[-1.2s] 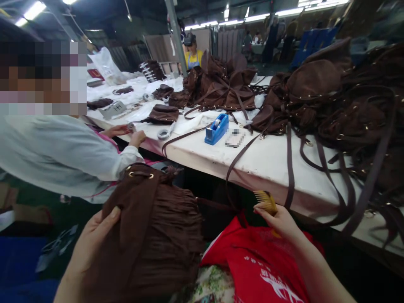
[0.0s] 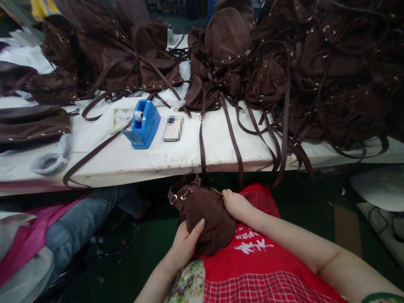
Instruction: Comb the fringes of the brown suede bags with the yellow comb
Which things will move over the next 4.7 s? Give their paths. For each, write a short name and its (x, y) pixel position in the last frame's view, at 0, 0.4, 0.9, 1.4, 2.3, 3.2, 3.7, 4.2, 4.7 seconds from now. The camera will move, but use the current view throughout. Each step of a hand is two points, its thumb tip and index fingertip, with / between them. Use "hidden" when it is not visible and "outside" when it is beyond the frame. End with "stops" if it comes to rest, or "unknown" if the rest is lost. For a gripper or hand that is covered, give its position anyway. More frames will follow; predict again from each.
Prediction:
yellow comb: (218, 193) (224, 195) (231, 197) (235, 194) (218, 192) (235, 185) (213, 193) (242, 192) (227, 199)
brown suede fringed bag: (207, 217) (208, 213) (213, 208) (213, 203) (213, 206) stops
left hand: (202, 220)/(207, 214) (205, 220)/(206, 216) (210, 211)/(212, 208) (217, 212)/(220, 214) (215, 211)/(220, 210) (212, 215)/(218, 215) (214, 219)/(220, 217) (211, 217)/(215, 216) (211, 210)/(215, 208)
right hand: (225, 198)/(224, 200) (241, 195)/(241, 197) (241, 203)/(242, 206) (238, 197)/(238, 200) (226, 195)/(227, 200) (240, 191)/(242, 196) (224, 197)/(223, 198) (245, 196)/(247, 199) (233, 204)/(233, 205)

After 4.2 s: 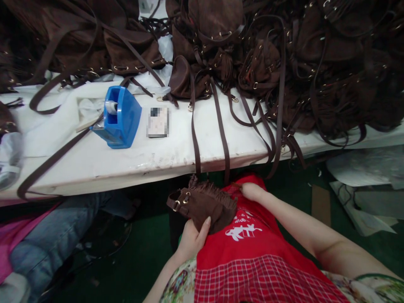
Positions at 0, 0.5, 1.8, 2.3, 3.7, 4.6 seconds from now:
yellow comb: (237, 185) (224, 196) (231, 192) (222, 189) hidden hidden
brown suede fringed bag: (207, 208) (208, 206) (207, 207) (177, 219) (196, 204) (192, 207)
left hand: (210, 220)/(214, 216) (210, 211)/(213, 207) (211, 213)/(213, 208) (163, 228)/(160, 230) (201, 224)/(209, 219) (199, 223)/(204, 219)
right hand: (241, 189)/(242, 191) (231, 201)/(230, 201) (235, 195)/(234, 196) (227, 194)/(229, 197) unknown

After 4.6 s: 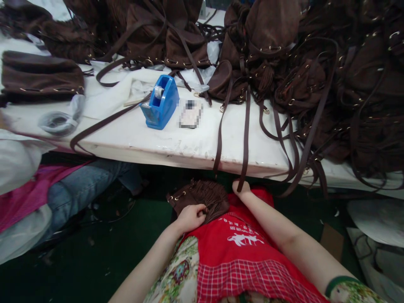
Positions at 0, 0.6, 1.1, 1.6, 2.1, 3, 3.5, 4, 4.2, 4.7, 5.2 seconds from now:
yellow comb: hidden hidden hidden hidden (251, 212) hidden hidden (224, 188) (216, 194) (221, 185) (217, 186)
brown suede fringed bag: (199, 200) (201, 200) (205, 201) (206, 201) (211, 201) (212, 200) (210, 200) (202, 207) (193, 214) stops
left hand: (202, 217)/(207, 216) (203, 216)/(208, 214) (205, 215)/(211, 213) (206, 220)/(210, 220) (211, 220)/(212, 223) (212, 215)/(213, 218) (218, 196)/(221, 194) (221, 196)/(218, 192) (214, 200)/(211, 200) (212, 196)/(208, 200) (206, 190)/(207, 191)

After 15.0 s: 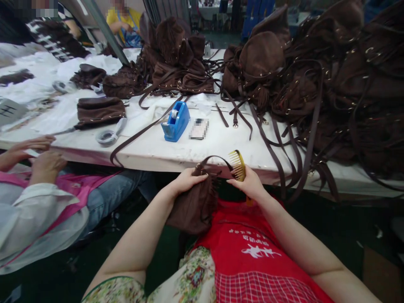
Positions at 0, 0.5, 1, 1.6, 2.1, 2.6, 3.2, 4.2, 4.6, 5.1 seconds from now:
yellow comb: (239, 167) (213, 188) (217, 187) (215, 198) (214, 195) (214, 188) (221, 192) (219, 181) (217, 178) (224, 180)
brown suede fringed bag: (194, 205) (216, 214) (213, 212) (209, 210) (208, 211) (208, 219) (211, 215) (210, 208) stops
left hand: (208, 178)/(208, 176) (212, 206)/(211, 197) (205, 215)/(204, 204) (203, 214)/(205, 204) (203, 218)/(202, 205) (191, 223)/(170, 211) (208, 207)/(203, 187) unknown
right hand: (228, 182)/(234, 169) (219, 194)/(217, 195) (222, 194)/(219, 189) (223, 204)/(218, 197) (222, 200)/(219, 194) (220, 196)/(218, 191) (227, 199)/(221, 193) (224, 186)/(223, 186) (220, 184)/(219, 186) (229, 186)/(226, 184)

